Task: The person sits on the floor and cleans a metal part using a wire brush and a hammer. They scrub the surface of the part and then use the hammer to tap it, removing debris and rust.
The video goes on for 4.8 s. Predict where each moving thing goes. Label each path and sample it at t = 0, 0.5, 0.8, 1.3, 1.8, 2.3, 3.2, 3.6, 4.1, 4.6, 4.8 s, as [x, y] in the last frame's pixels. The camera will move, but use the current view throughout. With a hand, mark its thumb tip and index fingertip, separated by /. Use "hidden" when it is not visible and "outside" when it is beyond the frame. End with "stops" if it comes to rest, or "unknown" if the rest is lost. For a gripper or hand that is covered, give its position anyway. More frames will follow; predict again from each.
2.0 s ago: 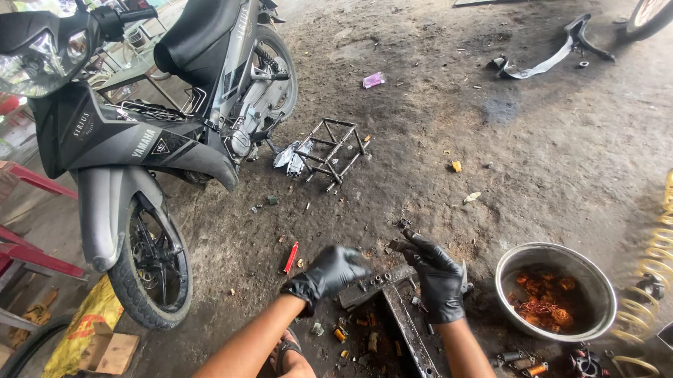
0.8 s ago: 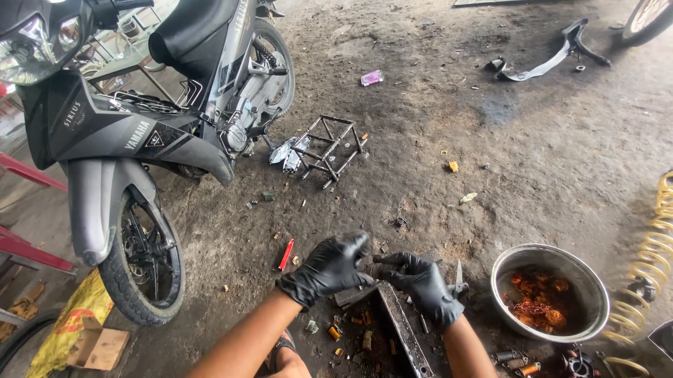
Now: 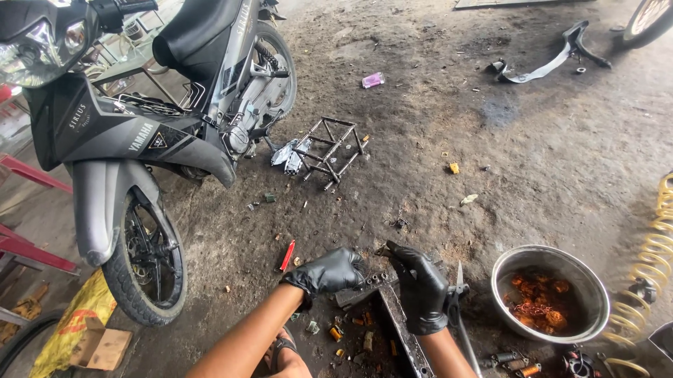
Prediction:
small dark metal coil core: [385, 251] [386, 267] [403, 252] [380, 275] [382, 268] [394, 249] [377, 277] [367, 282] [372, 281] [384, 255] [379, 263]
tangle of thin wire: hidden hidden hidden hidden hidden hidden hidden hidden [349, 228] [359, 273] hidden
left hand: [356, 278]/[353, 277] [329, 238]/[336, 234] [361, 277]/[365, 278] [320, 221]/[318, 217] [365, 283]/[363, 230] [372, 279]/[373, 275] [349, 231]/[351, 236] [380, 286]/[388, 279] [331, 221]/[351, 218] [368, 274]/[376, 267] [362, 256]/[363, 263]
right hand: [394, 260]/[397, 251] [394, 273]/[393, 260] [404, 252]/[407, 238] [407, 265]/[388, 268] [392, 267]/[386, 255] [401, 253]/[402, 241] [396, 267]/[379, 267] [377, 287]/[370, 270] [382, 280]/[381, 270] [396, 256]/[397, 243] [385, 262]/[382, 252]

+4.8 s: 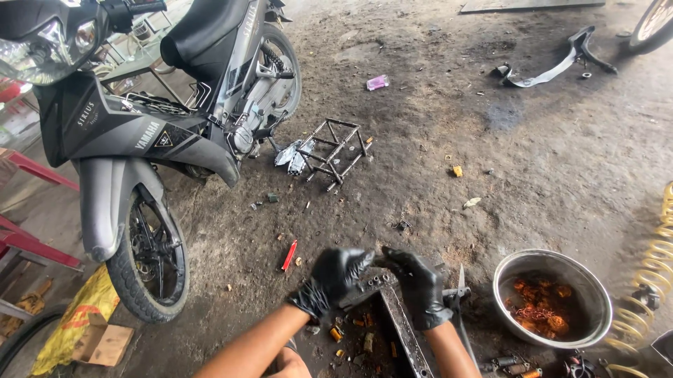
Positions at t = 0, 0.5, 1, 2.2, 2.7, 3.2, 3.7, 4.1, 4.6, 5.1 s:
small dark metal coil core: [382, 261] [400, 250] [374, 271] [378, 254] [381, 257] [375, 256] [382, 251] [372, 272] [369, 275] [397, 244]
tangle of thin wire: hidden hidden hidden [356, 262] [351, 251] [352, 257] [359, 264] [349, 251] [341, 244] hidden
left hand: [365, 254]/[366, 262] [378, 276]/[370, 270] [344, 227]/[339, 234] [371, 271]/[366, 253] [359, 245]/[348, 246] [357, 253]/[348, 257] [362, 266]/[362, 264] [350, 252]/[352, 245] [343, 244]/[345, 240] [365, 286]/[361, 292]
right hand: [388, 261]/[385, 251] [415, 251]/[417, 245] [380, 282]/[383, 273] [383, 263]/[384, 239] [388, 264]/[379, 258] [380, 262]/[374, 258] [394, 255]/[387, 255] [382, 279]/[377, 281] [376, 289]/[367, 271] [404, 254]/[406, 242]

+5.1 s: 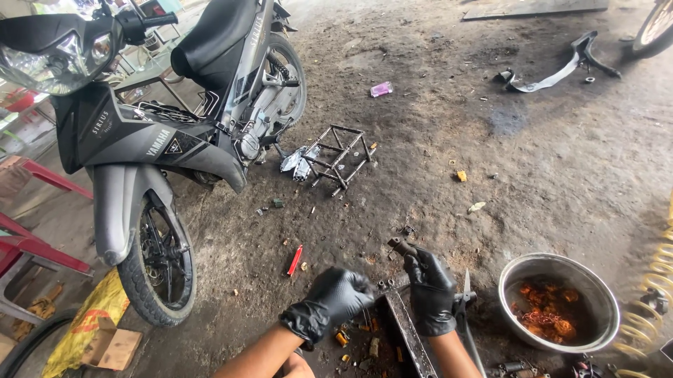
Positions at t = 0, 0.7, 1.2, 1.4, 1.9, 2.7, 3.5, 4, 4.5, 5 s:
small dark metal coil core: [402, 248] [389, 267] [371, 280] [356, 300] [409, 244] [396, 249] [378, 263] [387, 254] [392, 252] [370, 272]
tangle of thin wire: hidden hidden hidden hidden hidden [362, 265] [324, 238] [352, 244] [365, 272] [333, 233]
left hand: [370, 290]/[366, 296] [344, 243]/[340, 241] [358, 243]/[362, 249] [305, 209]/[311, 224] [391, 324]/[376, 327] [374, 268]/[372, 268] [309, 237]/[312, 238] [350, 253]/[363, 225] [376, 278]/[372, 270] [343, 234]/[343, 234]
right hand: [408, 258]/[410, 246] [406, 282]/[404, 269] [401, 284]/[371, 277] [385, 284]/[359, 283] [418, 253]/[418, 241] [403, 259]/[399, 261] [385, 266]/[375, 266] [399, 258]/[377, 252] [403, 260]/[399, 253] [382, 283]/[377, 264]

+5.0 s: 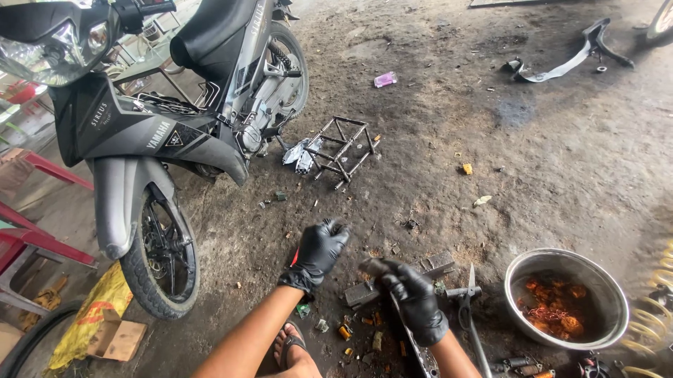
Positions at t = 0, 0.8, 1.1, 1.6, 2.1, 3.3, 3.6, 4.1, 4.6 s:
small dark metal coil core: [373, 268] [421, 243] [409, 276] [414, 274] [412, 269] [392, 269] [391, 268] [388, 252] [396, 251]
tangle of thin wire: [336, 228] hidden hidden [311, 233] [301, 220] [361, 262] [354, 266] [345, 251] hidden
left hand: [347, 229]/[346, 229] [372, 266]/[369, 268] [350, 262]/[346, 249] [312, 226]/[321, 221] [303, 226]/[315, 205] [369, 260]/[366, 257] [361, 256]/[356, 265] [348, 250]/[353, 252] [348, 256]/[354, 250]
right hand: [385, 279]/[381, 260] [438, 246]/[420, 243] [427, 274]/[412, 286] [428, 287]/[419, 273] [428, 286]/[413, 265] [405, 275]/[394, 262] [404, 261]/[388, 243] [394, 263]/[391, 249] [404, 254]/[396, 248]

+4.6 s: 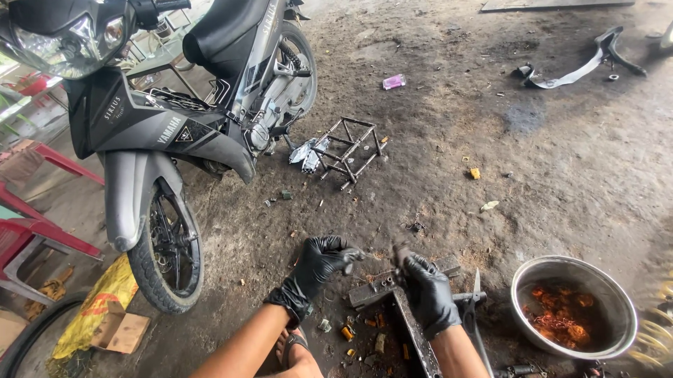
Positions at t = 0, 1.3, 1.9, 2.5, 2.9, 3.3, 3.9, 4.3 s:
small dark metal coil core: [401, 253] [388, 266] [403, 263] [391, 275] [399, 282] [425, 254] [392, 282] [403, 275]
left hand: [353, 257]/[359, 250] [346, 244]/[343, 234] [324, 232]/[331, 228] [385, 265]/[379, 262] [360, 247]/[351, 251] [343, 244]/[336, 249] [382, 280]/[381, 276] [367, 256]/[359, 258]
right hand: [408, 256]/[400, 250] [394, 268]/[389, 253] [411, 267]/[405, 250] [398, 282]/[388, 259] [408, 281]/[405, 287] [437, 253]/[426, 250] [397, 289]/[389, 283] [413, 269]/[406, 280]

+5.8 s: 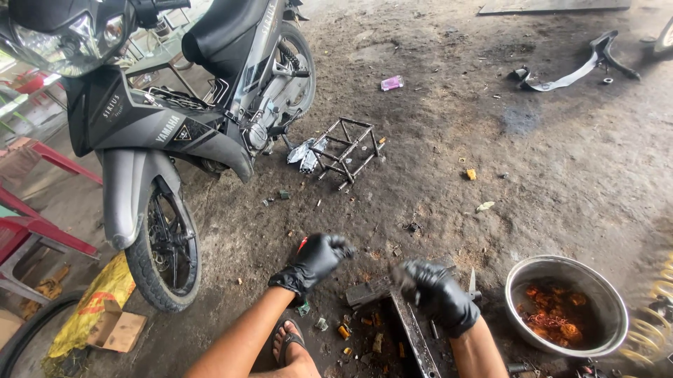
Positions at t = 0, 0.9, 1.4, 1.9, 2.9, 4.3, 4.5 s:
small dark metal coil core: [402, 277] [390, 269] [399, 260] [416, 252] [390, 259] [405, 264] [402, 263]
left hand: [349, 248]/[348, 250] [369, 263]/[369, 259] [352, 270]/[349, 268] [334, 261]/[339, 265] [380, 264]/[384, 266] [366, 279]/[378, 278] [366, 288]/[371, 281]
right hand: [426, 277]/[398, 281] [400, 264]/[393, 261] [411, 256]/[399, 254] [425, 250]/[423, 247] [403, 263]/[389, 261] [409, 263]/[401, 264] [407, 266]/[406, 266]

